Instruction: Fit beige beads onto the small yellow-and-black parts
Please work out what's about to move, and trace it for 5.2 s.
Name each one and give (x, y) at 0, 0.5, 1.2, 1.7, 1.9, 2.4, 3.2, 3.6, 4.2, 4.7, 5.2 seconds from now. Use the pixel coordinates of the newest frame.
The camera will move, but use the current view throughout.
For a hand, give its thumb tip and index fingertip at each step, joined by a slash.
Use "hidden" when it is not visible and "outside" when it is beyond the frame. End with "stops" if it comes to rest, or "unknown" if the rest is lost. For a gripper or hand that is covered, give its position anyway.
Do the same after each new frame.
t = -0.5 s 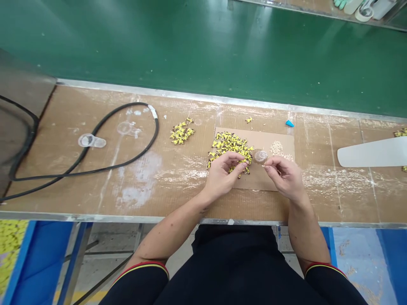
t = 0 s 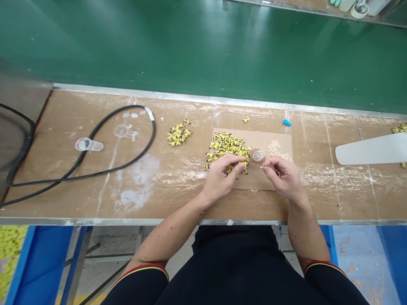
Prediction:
small yellow-and-black part: (244, 163) (245, 164) (250, 170) (251, 171) (251, 171) (251, 172) (251, 171) (250, 172) (249, 172) (251, 173) hidden
beige bead: (261, 167) (259, 170) (253, 171) (253, 170) (253, 169) (253, 170) (252, 171) (252, 171) (251, 171) hidden hidden
left hand: (245, 164)/(247, 162) (244, 163)/(245, 166) (254, 169)/(251, 171) (255, 171)/(251, 173) (254, 172)/(251, 174) (250, 172)/(253, 174) (250, 172)/(251, 175) (249, 173)/(251, 176) (245, 173)/(250, 176) (251, 173)/(251, 178) (184, 135)/(187, 136)
right hand: (263, 168)/(262, 170) (261, 170)/(260, 174) (255, 171)/(255, 175) (254, 171)/(254, 175) (255, 171)/(254, 174) (254, 172)/(254, 175) (252, 172)/(253, 175) (252, 172)/(254, 177) (251, 173)/(252, 176) (251, 173)/(254, 178) (281, 154)/(279, 155)

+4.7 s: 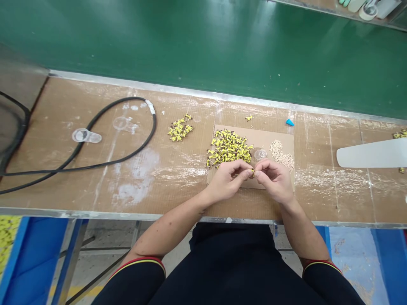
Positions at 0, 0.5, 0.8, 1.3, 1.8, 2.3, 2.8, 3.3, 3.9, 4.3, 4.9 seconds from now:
small yellow-and-black part: hidden hidden hidden hidden (215, 151) (214, 150) (216, 143) (217, 143) (217, 144) (217, 143) (256, 175)
beige bead: hidden hidden hidden hidden hidden hidden hidden hidden hidden (282, 149) (266, 169)
left hand: (253, 172)/(253, 177) (185, 130)/(189, 131) (185, 132)/(181, 122) (209, 160)/(214, 151) (208, 157)/(217, 156) (208, 154)/(213, 158) (209, 146)/(217, 145) (209, 146)/(217, 147) (210, 147)/(217, 148) (210, 145)/(217, 147) (259, 179)/(257, 176)
right hand: (253, 172)/(255, 177) (282, 154)/(280, 155) (275, 159)/(272, 161) (275, 161)/(273, 164) (282, 159)/(281, 162) (285, 158)/(283, 160) (273, 161)/(269, 161) (275, 157)/(268, 157) (274, 153)/(269, 156) (287, 151)/(282, 153) (266, 171)/(265, 172)

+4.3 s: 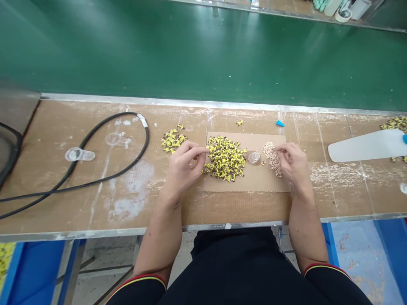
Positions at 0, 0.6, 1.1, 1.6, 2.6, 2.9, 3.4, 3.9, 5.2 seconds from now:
small yellow-and-black part: (209, 150) (250, 178) (249, 175) (230, 157) (238, 169) (245, 175) (246, 178) (245, 178) (240, 179)
beige bead: (275, 150) (258, 171) (251, 175) (260, 158) (260, 166) (255, 174) (249, 175) (247, 173) hidden
left hand: (202, 153)/(210, 154) (252, 182)/(251, 179) (247, 177)/(248, 178) (230, 160)/(228, 158) (243, 172)/(242, 167) (248, 176)/(246, 172) (247, 176)/(245, 169) (247, 176)/(243, 170) (241, 174)/(232, 166)
right hand: (280, 151)/(276, 154) (259, 173)/(259, 175) (251, 174)/(249, 177) (262, 160)/(259, 161) (260, 166)/(260, 168) (255, 174)/(255, 177) (251, 176)/(251, 179) (250, 176)/(249, 179) (252, 180)/(250, 173)

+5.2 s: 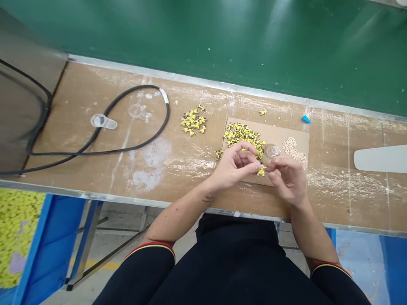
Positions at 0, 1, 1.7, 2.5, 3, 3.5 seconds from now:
small yellow-and-black part: hidden hidden (220, 152) (229, 148) (229, 144) (232, 150)
left hand: (265, 166)/(253, 156) (224, 152)/(228, 153) (217, 152)/(218, 154) (227, 151)/(227, 154) (228, 146)/(230, 143) (229, 149)/(230, 155)
right hand: (271, 173)/(274, 166) (287, 155)/(283, 157) (289, 155)/(284, 157) (298, 152)/(295, 153) (296, 152)/(291, 157) (295, 153)/(291, 157)

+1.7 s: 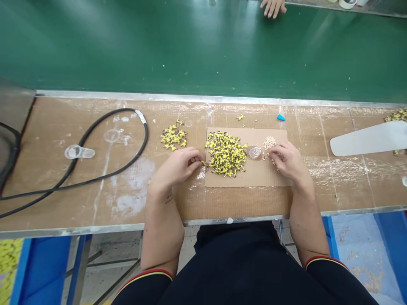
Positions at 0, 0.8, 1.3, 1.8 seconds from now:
small yellow-and-black part: (204, 163) (210, 157) (210, 153) (214, 159)
left hand: (201, 163)/(203, 165) (209, 161)/(209, 164) (209, 155)/(212, 152) (210, 158)/(214, 164)
right hand: (271, 153)/(268, 156) (277, 150)/(275, 151) (275, 150)/(272, 155) (274, 151)/(272, 156)

